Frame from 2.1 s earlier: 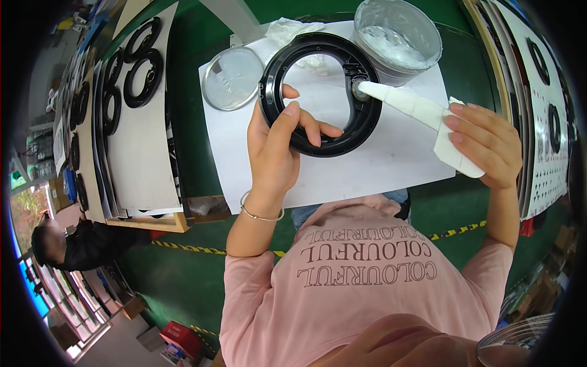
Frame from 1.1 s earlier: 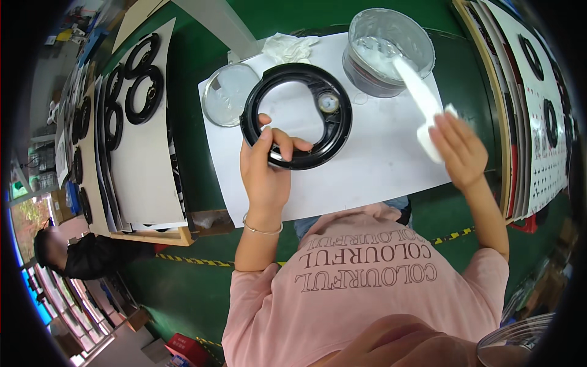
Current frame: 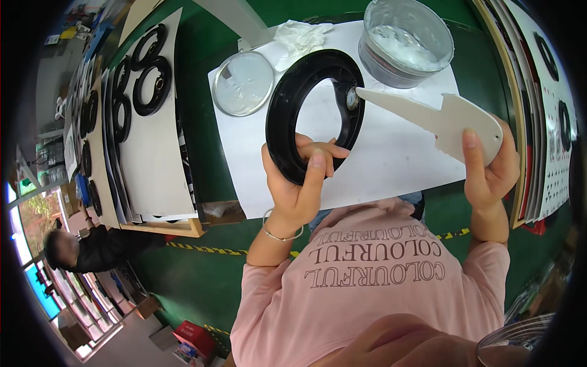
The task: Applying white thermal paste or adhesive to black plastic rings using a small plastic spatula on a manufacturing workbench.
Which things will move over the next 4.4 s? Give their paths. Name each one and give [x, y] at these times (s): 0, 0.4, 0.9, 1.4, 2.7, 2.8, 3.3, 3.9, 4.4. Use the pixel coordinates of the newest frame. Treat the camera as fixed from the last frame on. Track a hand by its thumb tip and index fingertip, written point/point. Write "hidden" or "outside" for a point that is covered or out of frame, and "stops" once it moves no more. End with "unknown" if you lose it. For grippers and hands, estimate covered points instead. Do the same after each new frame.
black plastic ring: [315, 117] [320, 116] [319, 112] [320, 111] [322, 110] [322, 112] [322, 111] [331, 110] [332, 109]
white plastic spatula: [438, 121] [416, 136] [422, 152] [431, 125] [488, 122] [482, 123] [466, 118] [452, 103] [468, 84]
left hand: [317, 154]/[302, 137] [321, 149]/[308, 134] [311, 142]/[300, 124] [313, 141]/[303, 124] [287, 129]/[289, 108] [285, 131]/[286, 109] [304, 139]/[296, 118] [310, 137]/[305, 114] [306, 133]/[303, 108]
right hand: [469, 134]/[475, 113] [445, 161]/[447, 141] [452, 177]/[455, 178] [468, 141]/[464, 131] [497, 153]/[501, 148] [495, 151]/[500, 148] [496, 140]/[496, 116] [491, 91]/[483, 71] [503, 93]/[499, 72]

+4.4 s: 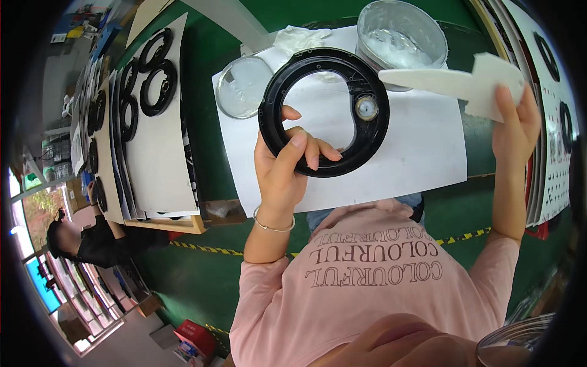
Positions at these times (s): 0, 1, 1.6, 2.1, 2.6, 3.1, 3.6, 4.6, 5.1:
black plastic ring: [324, 112] hidden [320, 111] [319, 107] [315, 104] [313, 108] [337, 106] [539, 87] hidden
white plastic spatula: [461, 84] [437, 141] [438, 138] [436, 134] [462, 106] [455, 103] [459, 118] [437, 22] [380, 28]
right hand: [497, 92]/[493, 71] [462, 171]/[473, 162] [459, 168]/[473, 155] [464, 157]/[468, 147] [500, 124]/[499, 102] [470, 129]/[464, 122] [494, 127]/[486, 107] [450, 62]/[451, 50] [405, 50]/[396, 47]

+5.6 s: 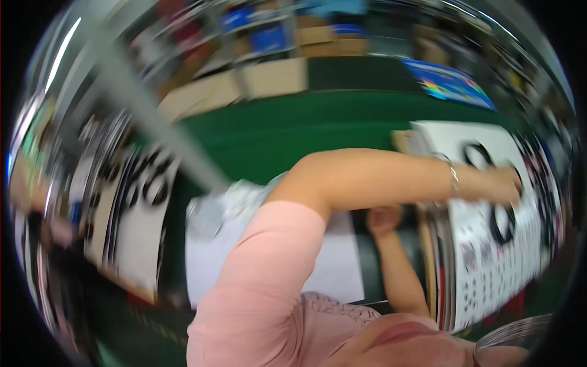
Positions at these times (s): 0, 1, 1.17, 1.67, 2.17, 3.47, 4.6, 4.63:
black plastic ring: [510, 182] hidden hidden hidden hidden [425, 215] stops
white plastic spatula: [342, 173] [402, 146] [406, 145] [410, 158] [422, 181] [348, 191] [382, 237] [381, 237]
black plastic ring: [130, 195] [134, 192] [136, 211] [138, 229] [133, 231] [226, 262] [232, 258] [232, 258]
left hand: [512, 210]/[511, 202] [141, 202]/[137, 191] [140, 228]/[138, 215] [134, 237]/[133, 251] [123, 237]/[116, 226] [219, 264]/[227, 259] stops
right hand: [367, 204]/[372, 193] [419, 172]/[424, 186] [423, 173]/[428, 184] [422, 191]/[431, 189] [434, 203]/[444, 200] [362, 185]/[370, 174] [391, 243]/[390, 238] [393, 242]/[392, 236]

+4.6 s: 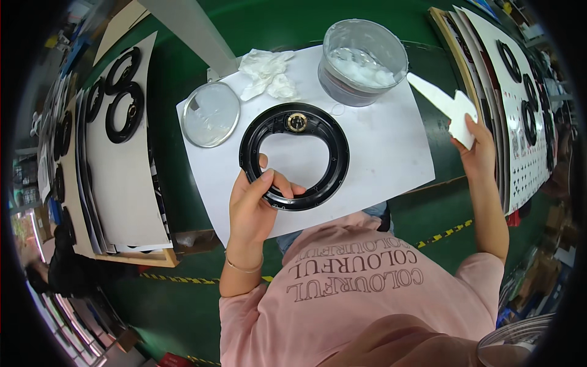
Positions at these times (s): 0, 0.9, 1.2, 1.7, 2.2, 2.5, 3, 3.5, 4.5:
white plastic spatula: [449, 107] [416, 51] [421, 52] [413, 129] [443, 75] [467, 83] [417, 49] [402, 57] [432, 70]
left hand: [267, 173]/[269, 164] [282, 179]/[278, 164] [274, 177]/[273, 160] [281, 173]/[278, 155] [280, 178]/[277, 157] [278, 174]/[275, 154] [289, 178]/[283, 158] [283, 173]/[277, 154] [273, 172]/[271, 152]
right hand: [467, 113]/[457, 107] [440, 37]/[436, 18] [452, 48]/[445, 32] [441, 161]/[428, 152] [471, 77]/[464, 70] [494, 92]/[484, 81] [438, 25]/outside [430, 56]/[416, 28] [461, 61]/[457, 44]

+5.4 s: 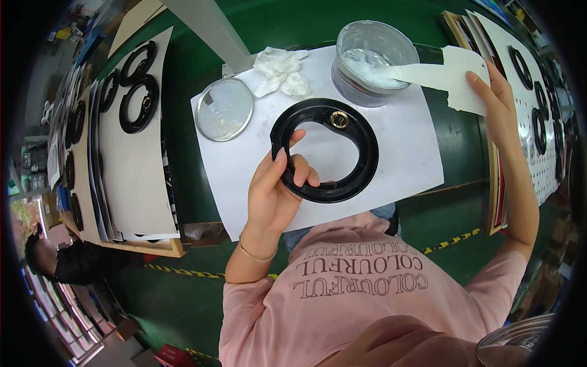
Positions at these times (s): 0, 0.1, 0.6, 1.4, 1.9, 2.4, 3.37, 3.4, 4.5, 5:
white plastic spatula: [442, 77] [437, 76] [432, 61] [426, 129] [424, 145] [433, 78] [463, 37] [464, 38] [410, 142] [422, 129]
black plastic ring: [325, 150] [325, 152] [324, 149] [338, 149] [335, 151] [327, 156] [278, 174] [278, 174] [309, 144] [310, 140]
left hand: [280, 155]/[301, 133] [286, 161]/[302, 134] [278, 155]/[300, 130] [289, 144]/[318, 123] [291, 146]/[318, 123] [297, 173]/[310, 130] [289, 198]/[270, 154] [290, 198]/[270, 153] [303, 171]/[297, 144] [311, 172]/[301, 150]
right hand: [471, 74]/[463, 61] [465, 73]/[458, 56] [460, 61]/[451, 63] [462, 148]/[462, 136] [462, 164]/[460, 159] [478, 107]/[460, 93] [492, 75]/[491, 68] [496, 77]/[492, 69] [442, 163]/[446, 152] [453, 140]/[453, 123]

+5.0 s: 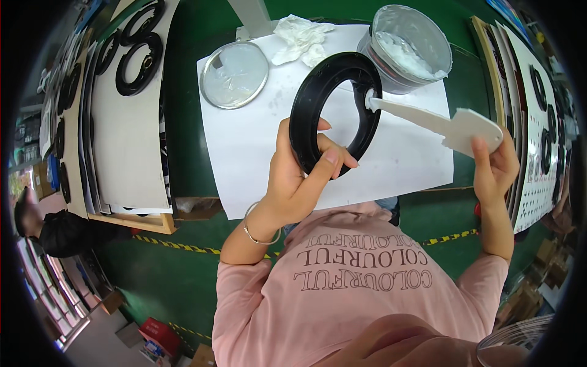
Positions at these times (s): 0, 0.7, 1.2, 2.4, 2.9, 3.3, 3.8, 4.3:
white plastic spatula: [446, 125] [448, 107] [462, 112] [444, 119] [450, 124] [440, 113] [453, 150] [438, 147]
black plastic ring: [336, 117] [330, 112] [333, 112] [336, 114] [337, 113] [326, 110] [341, 114] [341, 112]
left hand: [332, 151]/[325, 126] [311, 134]/[310, 105] [311, 136]/[310, 103] [327, 148]/[324, 118] [328, 145]/[323, 113] [306, 137]/[302, 103] [317, 141]/[317, 104] [333, 147]/[324, 115]
right hand: [475, 142]/[477, 125] [472, 139]/[471, 126] [495, 129]/[491, 113] [481, 137]/[485, 118] [499, 137]/[485, 127] [455, 151]/[452, 141] [483, 180]/[484, 169] [470, 176]/[469, 164]

